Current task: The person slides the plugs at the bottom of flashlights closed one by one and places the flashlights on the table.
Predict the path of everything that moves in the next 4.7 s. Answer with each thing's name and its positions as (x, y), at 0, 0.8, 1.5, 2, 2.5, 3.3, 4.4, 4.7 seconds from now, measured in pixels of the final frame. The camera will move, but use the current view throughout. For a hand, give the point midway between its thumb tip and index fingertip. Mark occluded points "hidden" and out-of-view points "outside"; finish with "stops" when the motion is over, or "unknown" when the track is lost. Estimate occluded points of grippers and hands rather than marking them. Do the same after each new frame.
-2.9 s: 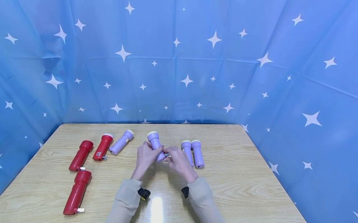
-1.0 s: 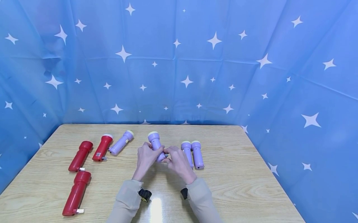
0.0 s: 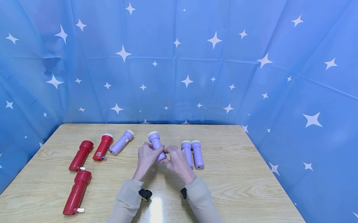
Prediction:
purple flashlight: (157, 147) (156, 147) (158, 149) (167, 152) (175, 155) stops
left hand: (163, 148) (162, 148) (164, 149) (173, 154) (181, 156) (184, 156) (180, 157) (177, 155)
right hand: (167, 157) (166, 157) (174, 153) (190, 150) (193, 151) (191, 152) stops

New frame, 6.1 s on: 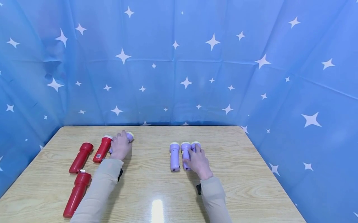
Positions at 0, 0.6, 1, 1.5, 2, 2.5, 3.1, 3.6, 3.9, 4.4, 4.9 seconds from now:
purple flashlight: (122, 144) (122, 144) (122, 144) (122, 144) (126, 144) (128, 144) (133, 147) (137, 147) (140, 147) (146, 146) (149, 145)
left hand: (132, 138) (129, 143) (128, 143) (129, 144) (132, 142) (135, 142) (138, 145) (141, 144) (145, 145) (149, 144) (153, 143)

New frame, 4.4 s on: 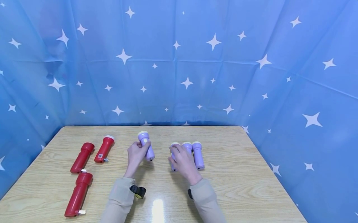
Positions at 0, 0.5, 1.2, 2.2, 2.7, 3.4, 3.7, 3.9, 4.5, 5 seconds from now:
purple flashlight: (147, 146) (150, 145) (153, 145) stops
left hand: (150, 144) (154, 143) (157, 143) (159, 143) stops
right hand: (174, 153) (167, 155) stops

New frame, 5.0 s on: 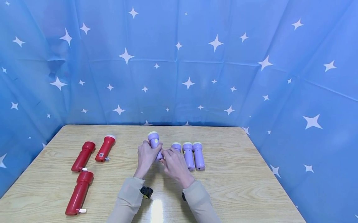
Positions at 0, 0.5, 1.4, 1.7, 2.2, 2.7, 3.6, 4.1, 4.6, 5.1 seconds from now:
purple flashlight: (156, 147) (155, 147) (167, 156) stops
left hand: (161, 145) (160, 145) (169, 153) (169, 153) (162, 151) (140, 144) (111, 144) (110, 147) (110, 148) (115, 147)
right hand: (165, 156) (167, 154) (178, 157) stops

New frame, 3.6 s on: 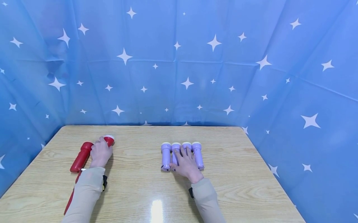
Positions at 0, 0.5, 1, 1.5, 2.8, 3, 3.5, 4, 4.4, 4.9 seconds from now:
red flashlight with white rim: (104, 148) (104, 148) (105, 149) (110, 150) (131, 146) (134, 146) (143, 146) (149, 146) stops
left hand: (110, 145) (109, 147) (109, 148) (114, 148) (133, 143) (137, 142) (146, 143) (152, 143) stops
right hand: (177, 157) (177, 157) (177, 156) (176, 156) (172, 154) (170, 153) (165, 155) (161, 156) stops

